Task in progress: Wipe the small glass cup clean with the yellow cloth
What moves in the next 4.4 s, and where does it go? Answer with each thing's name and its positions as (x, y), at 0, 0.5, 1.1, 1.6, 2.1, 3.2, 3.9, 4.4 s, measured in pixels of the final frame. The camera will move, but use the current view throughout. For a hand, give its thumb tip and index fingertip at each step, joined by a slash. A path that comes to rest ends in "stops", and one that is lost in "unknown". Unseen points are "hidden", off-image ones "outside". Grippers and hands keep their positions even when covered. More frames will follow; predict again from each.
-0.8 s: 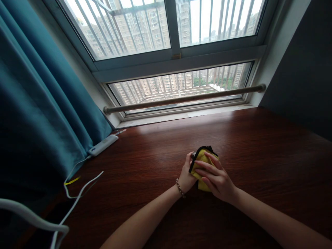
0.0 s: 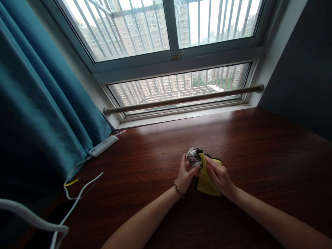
small glass cup: (194, 158) (200, 166) (195, 160) (192, 158) (191, 158) (192, 158) (192, 160) (195, 160)
yellow cloth with black trim: (209, 175) (208, 175) (205, 174) (235, 161) (223, 171) (221, 165) (231, 164) (318, 174)
left hand: (200, 166)/(194, 154) (202, 170)/(202, 162) (196, 165)/(195, 155) (192, 162)/(193, 155) (191, 161)/(192, 155) (192, 162)/(193, 156) (193, 163)/(193, 156) (198, 166)/(190, 152)
right hand: (209, 167)/(203, 155) (210, 165)/(205, 153) (205, 170)/(202, 156) (259, 150)/(259, 145) (234, 161)/(231, 149) (212, 171)/(214, 155) (220, 166)/(225, 152) (322, 172)/(316, 164)

